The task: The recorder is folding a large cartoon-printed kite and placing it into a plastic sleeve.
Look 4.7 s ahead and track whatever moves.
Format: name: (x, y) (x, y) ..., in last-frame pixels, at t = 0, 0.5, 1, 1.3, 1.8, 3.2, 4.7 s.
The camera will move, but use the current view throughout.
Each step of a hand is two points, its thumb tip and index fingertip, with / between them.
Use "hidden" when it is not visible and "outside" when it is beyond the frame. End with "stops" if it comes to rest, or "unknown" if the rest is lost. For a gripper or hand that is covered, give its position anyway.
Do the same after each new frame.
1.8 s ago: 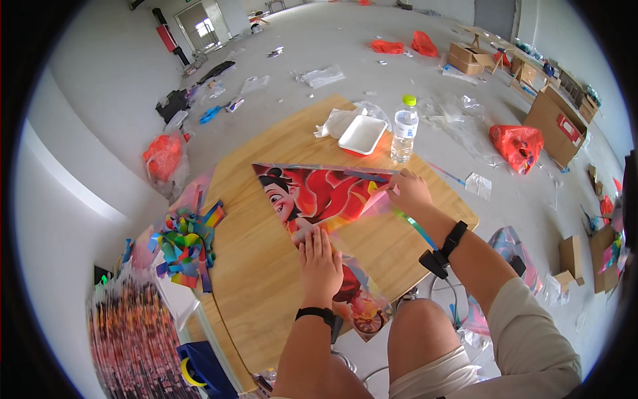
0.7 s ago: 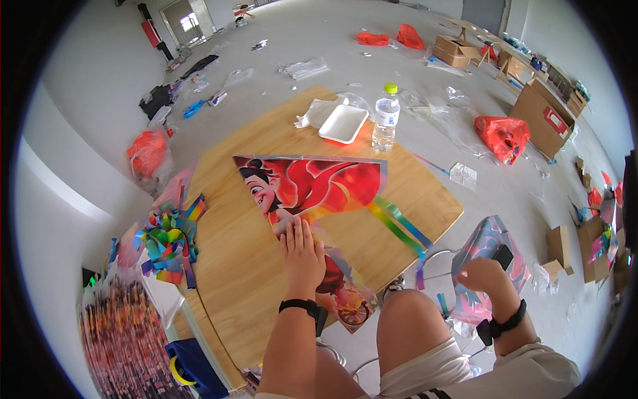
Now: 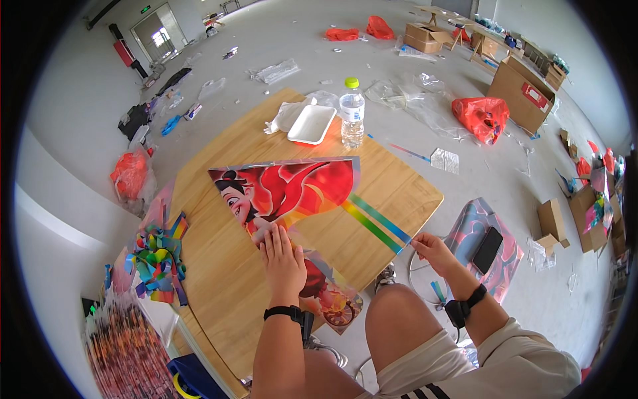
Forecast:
right hand: (412, 242)/(412, 244) (414, 240)/(409, 235) (412, 246)/(412, 251) (396, 234)/(392, 222) (302, 239)/(299, 208) (407, 258)/(403, 257) (275, 196)/(285, 205)

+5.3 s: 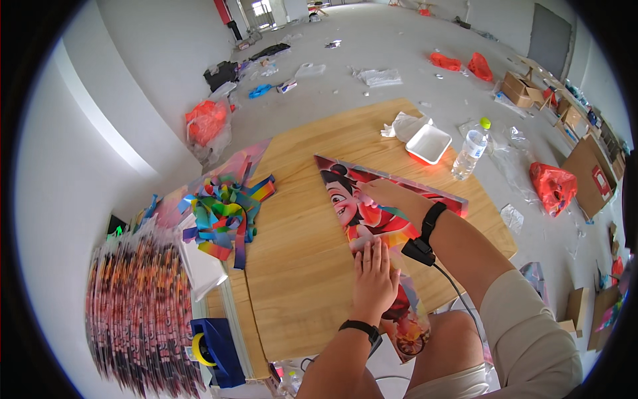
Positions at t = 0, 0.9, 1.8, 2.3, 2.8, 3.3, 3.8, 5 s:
right hand: (356, 184)/(362, 199) (456, 188)/(457, 185) (444, 264)/(445, 233) (434, 253)/(436, 218) (402, 239)/(402, 212) (459, 202)/(458, 191) (453, 203)/(462, 199) (406, 276)/(407, 263)

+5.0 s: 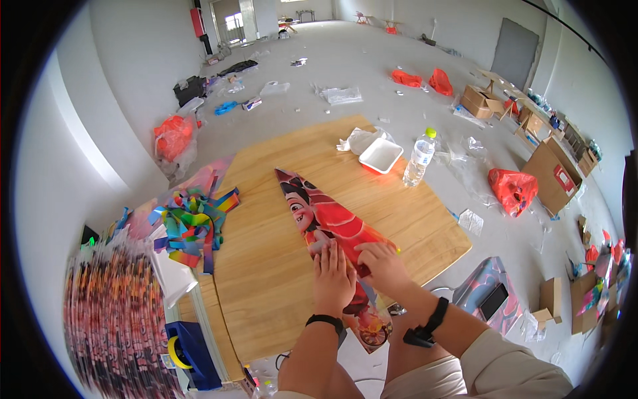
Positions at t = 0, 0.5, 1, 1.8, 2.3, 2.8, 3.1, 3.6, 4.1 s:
red cartoon-printed kite with rainbow tails: (337, 233) (335, 240) (339, 246) stops
left hand: (352, 269)/(339, 247) (347, 273)/(337, 251) (339, 274)/(331, 253) (332, 273)/(328, 255) (339, 275)/(335, 261) (344, 279)/(336, 259) (343, 279)/(337, 257) (344, 281)/(336, 258) (343, 280)/(333, 248)
right hand: (364, 273)/(363, 260) (361, 285)/(355, 266) (357, 287)/(354, 259) (351, 289)/(349, 263) (354, 291)/(352, 265) stops

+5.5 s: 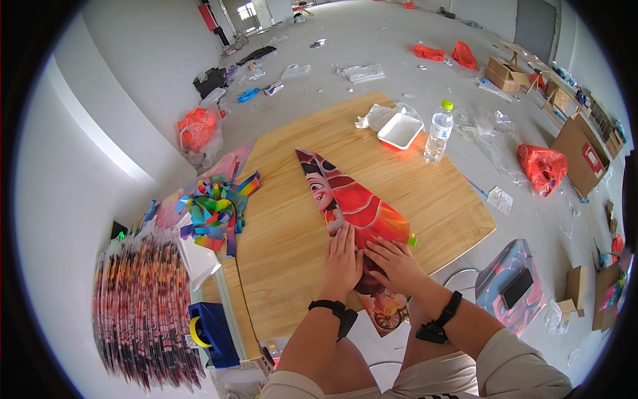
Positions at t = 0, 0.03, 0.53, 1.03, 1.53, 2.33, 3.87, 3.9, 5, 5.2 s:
left hand: (360, 251)/(352, 227) (359, 251)/(351, 227) (361, 255)/(350, 232) (364, 258)/(355, 235) (364, 258)/(353, 233) (359, 254)/(352, 227) (367, 258)/(355, 231) (368, 259)/(355, 232) (368, 275)/(369, 259) (370, 275)/(370, 258)
right hand: (374, 274)/(369, 249) (374, 274)/(369, 249) (375, 272)/(369, 244) (374, 272)/(368, 244) (373, 275)/(367, 245) (371, 273)/(366, 248) (363, 243)/(363, 208) (362, 243)/(363, 208) (370, 229)/(374, 200) (386, 219)/(393, 201)

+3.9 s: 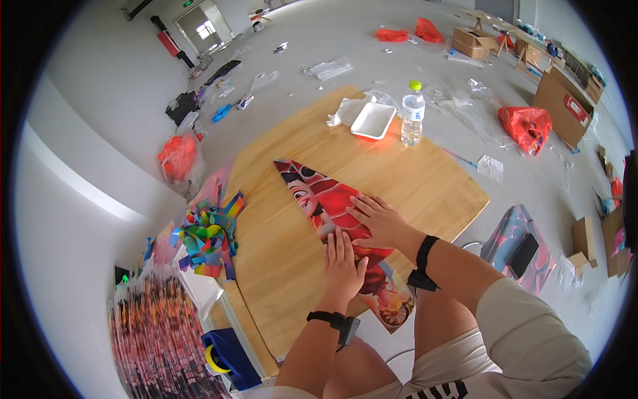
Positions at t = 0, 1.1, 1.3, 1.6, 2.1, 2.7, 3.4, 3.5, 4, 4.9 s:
left hand: (365, 257)/(347, 233) (369, 272)/(366, 257) (370, 272)/(367, 256) (373, 271)/(368, 254) (375, 270)/(371, 255) (375, 271)/(369, 256) (376, 272)/(369, 255) (376, 271)/(370, 256) (377, 273)/(371, 258) (375, 277)/(370, 259)
right hand: (357, 241)/(350, 207) (361, 226)/(361, 197) (376, 213)/(381, 193) (377, 210)/(382, 197) (354, 228)/(355, 210) (368, 202)/(378, 192) (359, 199)/(353, 184) (355, 203)/(346, 189) (330, 218)/(335, 203) (343, 213)/(338, 210)

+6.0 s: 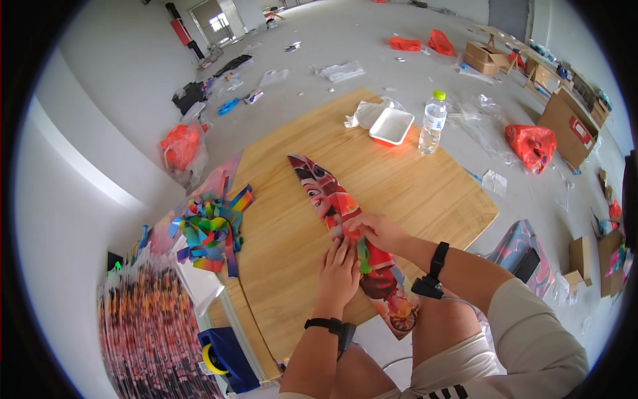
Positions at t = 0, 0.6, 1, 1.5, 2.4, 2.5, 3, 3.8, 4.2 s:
red cartoon-printed kite with rainbow tails: (351, 233) (355, 233) (347, 234) (351, 231) (354, 234) (353, 235) (354, 242) (350, 233) (340, 226)
left hand: (359, 262)/(354, 242) (344, 251)/(346, 235) (328, 207)/(334, 194) (334, 182)/(337, 173) (346, 251)/(350, 230) (348, 265)/(351, 244) (371, 318)/(372, 283) (377, 313)/(377, 303) (347, 262)/(344, 261)
right hand: (364, 233)/(352, 227) (364, 260)/(353, 225) (362, 262)/(351, 227) (363, 262)/(355, 226) (359, 262)/(353, 225) (358, 263)/(351, 226) (357, 259)/(350, 226) (360, 258)/(350, 225) (371, 242)/(356, 228)

